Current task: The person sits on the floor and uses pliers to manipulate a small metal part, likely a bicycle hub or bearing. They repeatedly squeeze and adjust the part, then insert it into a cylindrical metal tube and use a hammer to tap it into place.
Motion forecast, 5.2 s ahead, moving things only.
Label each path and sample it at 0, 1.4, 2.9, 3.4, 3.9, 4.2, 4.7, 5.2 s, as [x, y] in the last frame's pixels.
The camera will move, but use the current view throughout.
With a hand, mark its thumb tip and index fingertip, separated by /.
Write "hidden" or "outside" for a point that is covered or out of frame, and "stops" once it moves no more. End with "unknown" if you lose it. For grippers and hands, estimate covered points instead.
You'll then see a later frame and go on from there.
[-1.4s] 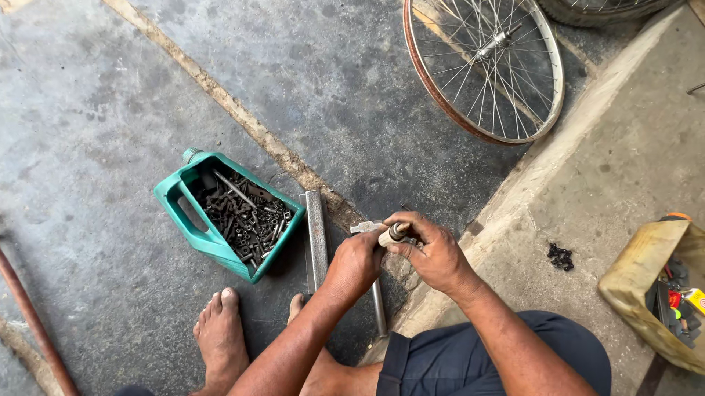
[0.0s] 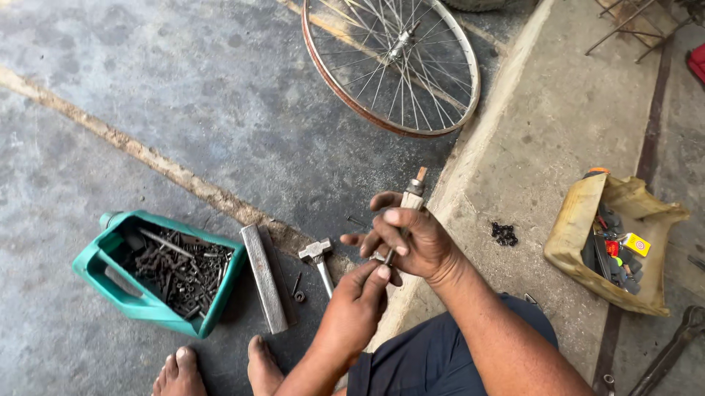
long metal rod with rusty tip and hooked end: [391, 253] [375, 271] [422, 282] [404, 274] [402, 287] [388, 283] [364, 295] [327, 248]
off-white cylindrical sleeve: [409, 207] [394, 244] [449, 225] [436, 207] [437, 195] [435, 201] [419, 216] [421, 208]
small round metal cap: [416, 187] [414, 171] [484, 248] stops
left hand: [387, 267]/[395, 286] [369, 274]/[374, 293] [422, 287]/[427, 314] [398, 276]/[407, 300] [398, 289]/[406, 311] [384, 292]/[397, 303] [364, 282]/[379, 280] [350, 238]/[346, 239]
right hand: [389, 214]/[371, 203] [434, 167]/[407, 175] [457, 187]/[438, 204] [439, 191]/[416, 185] [441, 176]/[425, 180] [445, 179]/[428, 185] [418, 202]/[408, 200] [415, 216]/[427, 201]

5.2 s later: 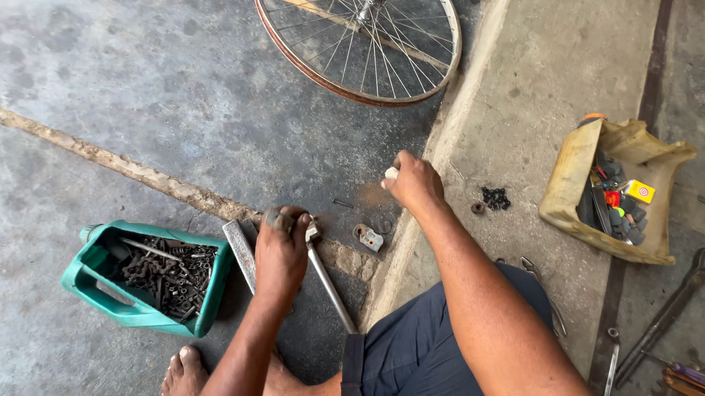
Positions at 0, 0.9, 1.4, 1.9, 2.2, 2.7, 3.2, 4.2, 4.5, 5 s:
long metal rod with rusty tip and hooked end: [283, 229] [280, 200] [269, 237] [239, 265] [216, 275] [181, 273] [144, 282] [202, 234] [217, 220] [209, 211]
off-white cylindrical sleeve: [392, 174] [381, 167] [375, 162] [368, 180] [348, 190] [183, 246] [230, 228] [323, 192] [328, 188] [328, 182]
left hand: [306, 216]/[305, 217] [302, 188]/[298, 191] [302, 222]/[302, 223] [241, 245]/[251, 262] [234, 260]/[217, 262] [184, 258]/[191, 261] [147, 266]/[157, 267] [179, 230]/[194, 217] [200, 217]/[203, 212] [190, 207]/[191, 202]
right hand: [386, 184]/[399, 165] [377, 164]/[386, 158] [378, 142]/[359, 157] [369, 158]/[351, 167] [348, 170]/[335, 171] [190, 258]/[188, 239] [184, 300]/[169, 288] [325, 201]/[326, 164] [335, 187]/[330, 172] [338, 180]/[329, 170]

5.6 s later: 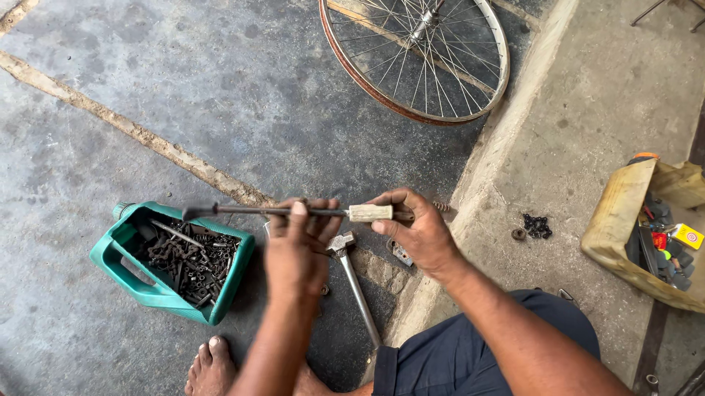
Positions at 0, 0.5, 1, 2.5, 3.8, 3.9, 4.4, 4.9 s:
long metal rod with rusty tip and hooked end: [289, 211] [287, 211] [313, 241] [341, 247] [378, 255] [376, 258] [366, 267] [321, 264]
off-white cylindrical sleeve: [370, 213] [379, 209] [354, 228] [339, 255] [372, 261] [372, 263] [360, 271] hidden
left hand: [291, 204]/[292, 200] [297, 207]/[299, 201] [316, 229]/[334, 233] [353, 264]/[350, 260] [383, 268]/[379, 254] [379, 268]/[375, 247] [378, 278]/[366, 248] [341, 257]/[341, 260]
right hand: [375, 224]/[376, 204] [388, 209]/[383, 205] [358, 232]/[361, 216] [399, 199]/[391, 182] [383, 266]/[387, 252] [375, 274]/[370, 243] [368, 275]/[365, 263] [398, 247]/[393, 227]

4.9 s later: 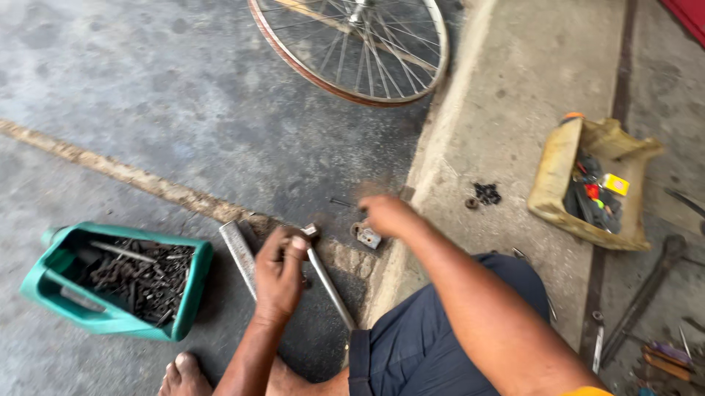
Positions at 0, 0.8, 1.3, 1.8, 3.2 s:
long metal rod with rusty tip and hooked end: [285, 247] [290, 265] [300, 270] [297, 270] [277, 259]
off-white cylindrical sleeve: hidden hidden hidden [296, 275] [276, 265]
small round metal cap: [471, 204] [464, 196] [458, 191] [374, 224] [281, 256]
left hand: [305, 237]/[305, 241] [308, 257]/[311, 258] [317, 263]/[312, 268] [312, 264]/[308, 272] [297, 259]/[285, 256]
right hand: [362, 223]/[356, 205] [426, 181]/[424, 162] [447, 206]/[450, 194] [368, 239]/[360, 220] [348, 278]/[320, 271]

